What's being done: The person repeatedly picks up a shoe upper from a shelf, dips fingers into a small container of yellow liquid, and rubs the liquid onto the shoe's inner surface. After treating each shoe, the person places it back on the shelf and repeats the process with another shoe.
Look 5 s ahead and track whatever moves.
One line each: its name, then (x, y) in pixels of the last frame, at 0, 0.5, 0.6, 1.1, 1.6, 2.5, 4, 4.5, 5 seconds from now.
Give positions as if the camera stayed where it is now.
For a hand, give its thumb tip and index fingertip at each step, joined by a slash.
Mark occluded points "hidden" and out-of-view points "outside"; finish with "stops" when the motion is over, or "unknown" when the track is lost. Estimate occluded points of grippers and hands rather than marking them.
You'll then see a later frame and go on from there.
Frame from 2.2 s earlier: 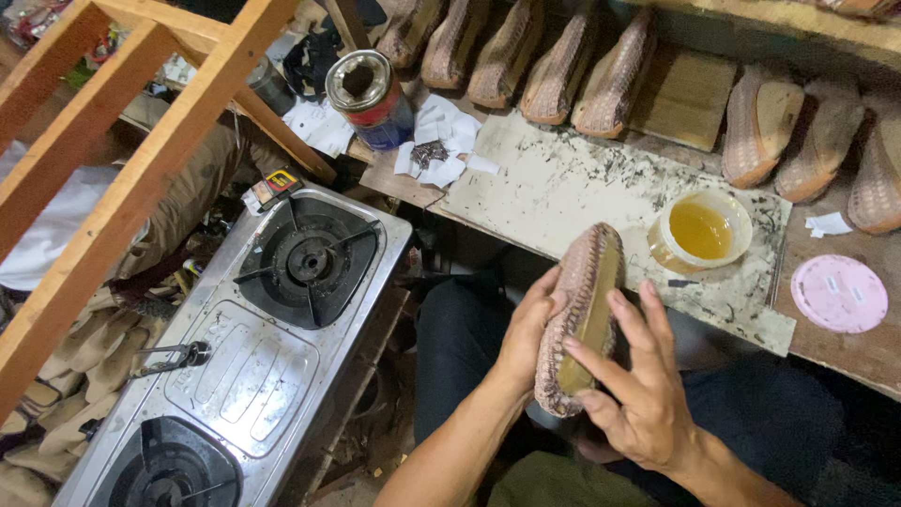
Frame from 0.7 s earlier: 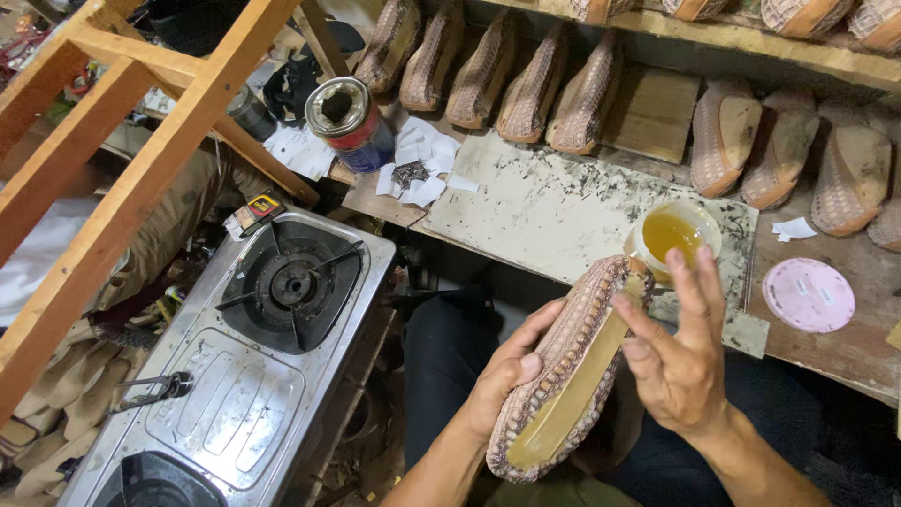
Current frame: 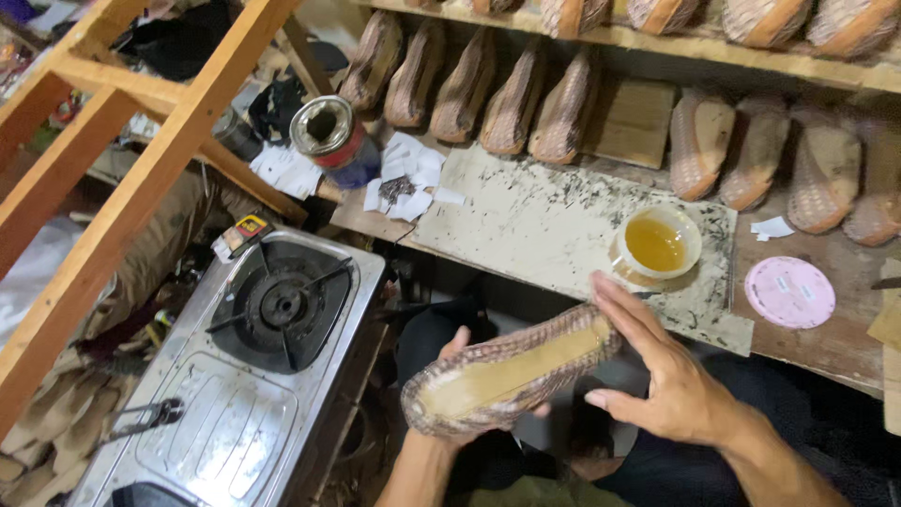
pink woven shoe upper on a last: (510, 370) (514, 329) (531, 305) (640, 116) (626, 120) (633, 119) stops
pink woven shoe upper on a last: (698, 144) (698, 144) (698, 144) (698, 144) (698, 144) (705, 129) (528, 371) (553, 385) (559, 390)
left hand: (459, 330)/(535, 343) (417, 314)/(491, 319) (420, 311)/(479, 311) (471, 336)/(473, 317) (473, 332)/(477, 313) (478, 333)/(483, 314) (500, 369)/(510, 324) (535, 362)/(551, 315) (538, 359)/(564, 325)
right hand: (596, 398)/(596, 296) (601, 379)/(585, 298) (614, 354)/(594, 290) (659, 133)/(699, 109) (622, 149)/(662, 115) (683, 136)/(771, 70) (644, 286)/(662, 251) (599, 378)/(585, 335) (588, 370)/(566, 345)

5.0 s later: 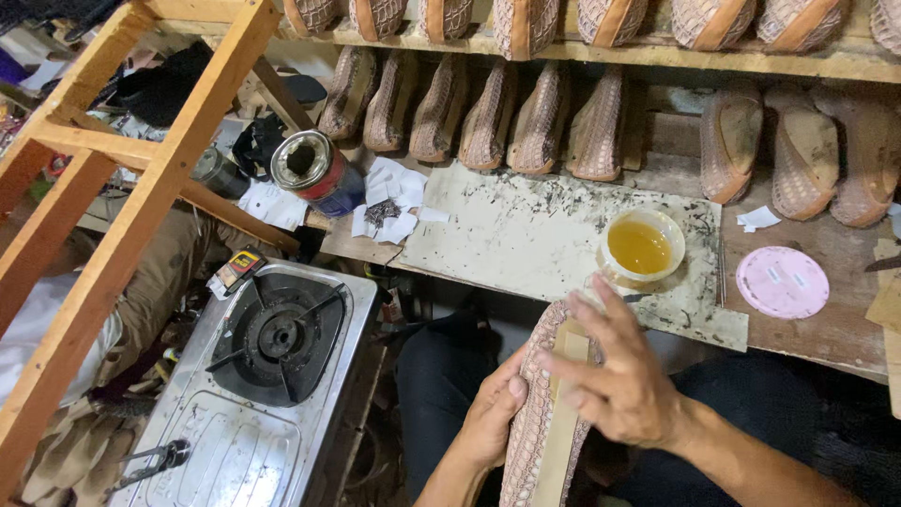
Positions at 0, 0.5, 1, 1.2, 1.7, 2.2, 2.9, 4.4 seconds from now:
pink woven shoe upper on a last: (549, 406) (507, 397) (542, 404) (550, 406) (543, 406) (530, 393) (541, 373) (474, 379)
left hand: (519, 380)/(547, 340) (463, 359)/(494, 321) (518, 391)/(530, 326) (531, 391)/(541, 326) (528, 394)/(537, 330) (507, 383)/(488, 311) (558, 425)/(532, 340) (442, 341)/(485, 330)
right hand: (568, 388)/(544, 364) (620, 288)/(640, 247) (589, 373)/(571, 337) (562, 370)/(548, 327) (576, 350)/(561, 323) (619, 281)/(639, 251) (558, 387)/(538, 345) (598, 286)/(612, 246)

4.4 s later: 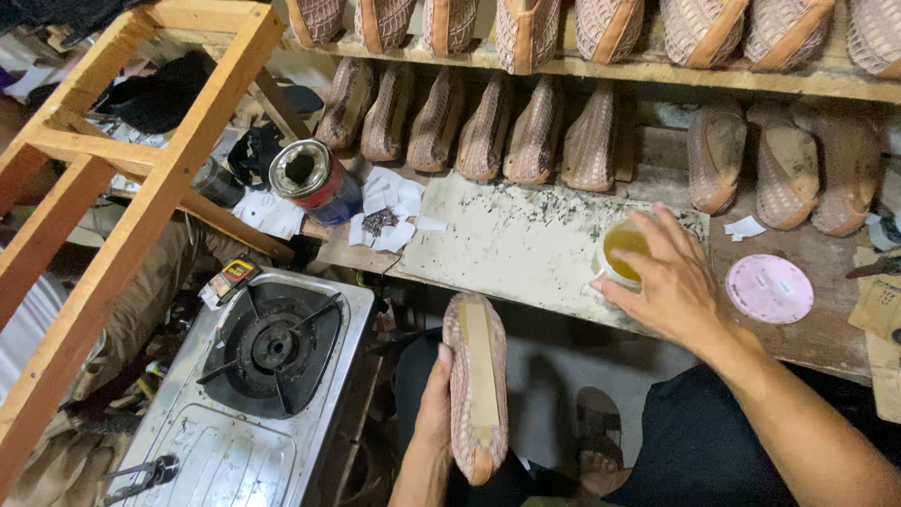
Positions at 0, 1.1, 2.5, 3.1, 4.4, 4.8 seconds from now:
pink woven shoe upper on a last: (477, 386) (542, 406) (543, 369) (538, 361) (547, 349) (536, 349)
left hand: (445, 348)/(487, 337) (517, 387)/(536, 342) (517, 381)/(523, 326) (513, 375)/(513, 320) (521, 368)/(517, 310) (506, 359)/(513, 307)
right hand: (599, 292)/(611, 253) (574, 382)/(557, 352) (573, 418)/(554, 382) (557, 439)/(542, 407) (565, 462)/(541, 419) (593, 367)/(594, 353)

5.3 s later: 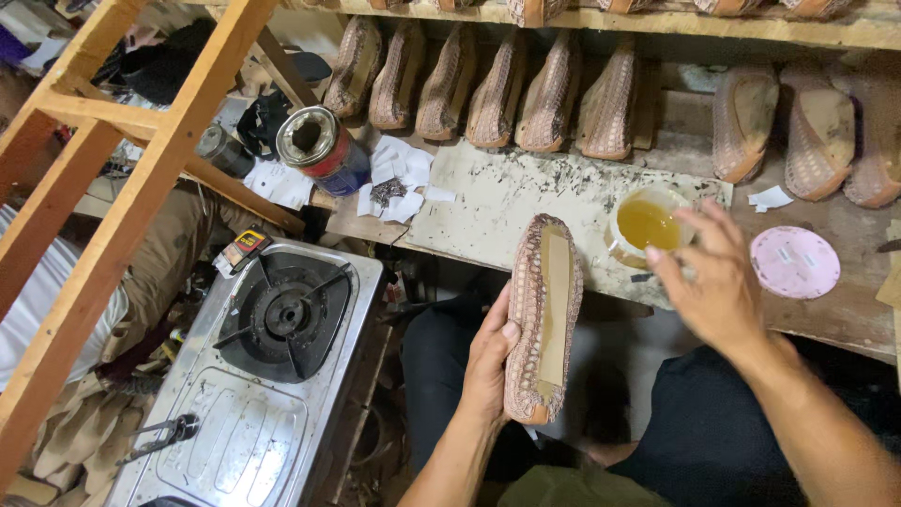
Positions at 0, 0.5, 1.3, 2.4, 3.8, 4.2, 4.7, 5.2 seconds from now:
pink woven shoe upper on a last: (543, 320) (562, 316) (555, 323) (526, 333) (551, 364) (554, 367) (562, 376) (503, 327)
left hand: (513, 326)/(523, 277) (534, 324)/(539, 280) (524, 318)/(545, 280) (496, 346)/(509, 286) (529, 364)/(534, 298) (539, 368)/(544, 301) (548, 385)/(551, 313) (446, 324)/(513, 304)
right hand: (648, 260)/(659, 258) (557, 423)/(537, 382) (561, 446)/(546, 410) (633, 277)/(642, 255) (624, 306)/(606, 291) (570, 359)/(552, 332) (596, 312)/(582, 281) (649, 323)/(622, 266)

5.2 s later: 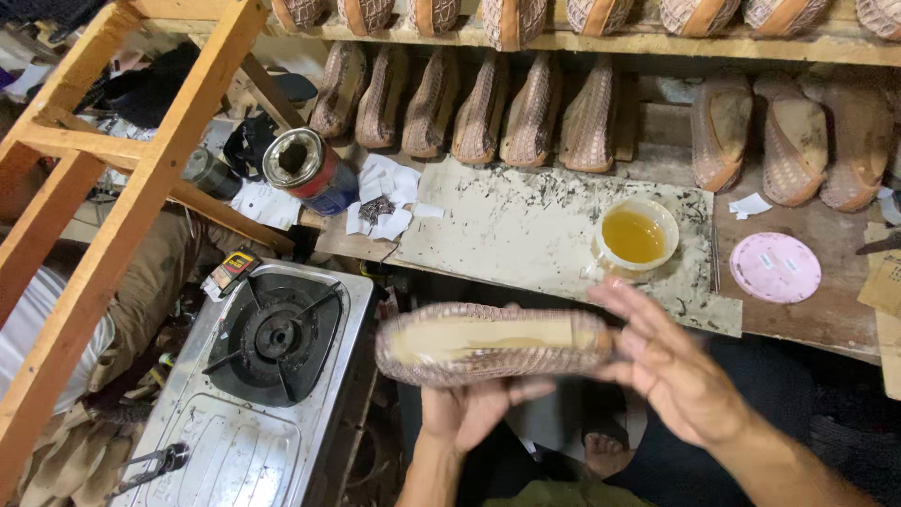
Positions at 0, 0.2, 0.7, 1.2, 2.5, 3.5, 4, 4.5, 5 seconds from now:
pink woven shoe upper on a last: (493, 345) (511, 357) (526, 357) (548, 347) (540, 359) (553, 354) (547, 358) (548, 372) (521, 389)
left hand: (436, 345)/(502, 321) (431, 340)/(515, 324) (477, 351)/(511, 307) (508, 341)/(532, 306) (493, 364)/(521, 318) (517, 341)/(529, 304) (516, 352)/(527, 311) (514, 381)/(527, 330) (480, 380)/(503, 331)
right hand: (635, 338)/(607, 281) (624, 282)/(611, 262) (636, 258)/(651, 264) (532, 445)/(526, 375) (582, 366)/(566, 346) (554, 420)/(538, 356) (561, 412)/(542, 381) (568, 387)/(550, 362) (609, 276)/(631, 235)

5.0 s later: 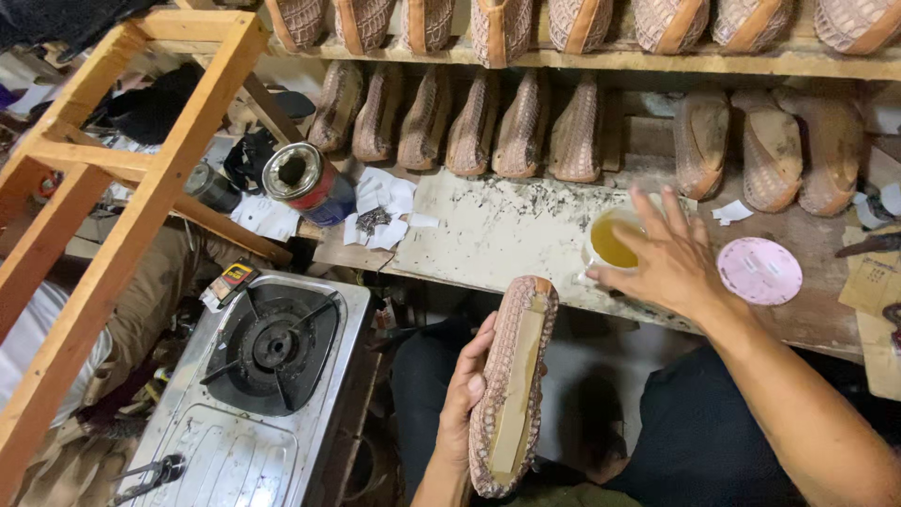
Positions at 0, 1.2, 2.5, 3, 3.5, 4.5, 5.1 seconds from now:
pink woven shoe upper on a last: (512, 386) (528, 372) (530, 387) (502, 383) (506, 379) (502, 385) (514, 370)
left hand: (472, 377)/(494, 331) (496, 374)/(509, 325) (499, 397)/(519, 345) (468, 387)/(486, 340) (479, 392)/(496, 340) (462, 376)/(495, 337) (483, 358)/(497, 321)
right hand: (597, 279)/(616, 239) (537, 406)/(523, 367) (577, 342)/(566, 313) (602, 274)/(616, 269) (554, 329)/(548, 294) (550, 335)/(538, 303) (525, 392)/(511, 360)

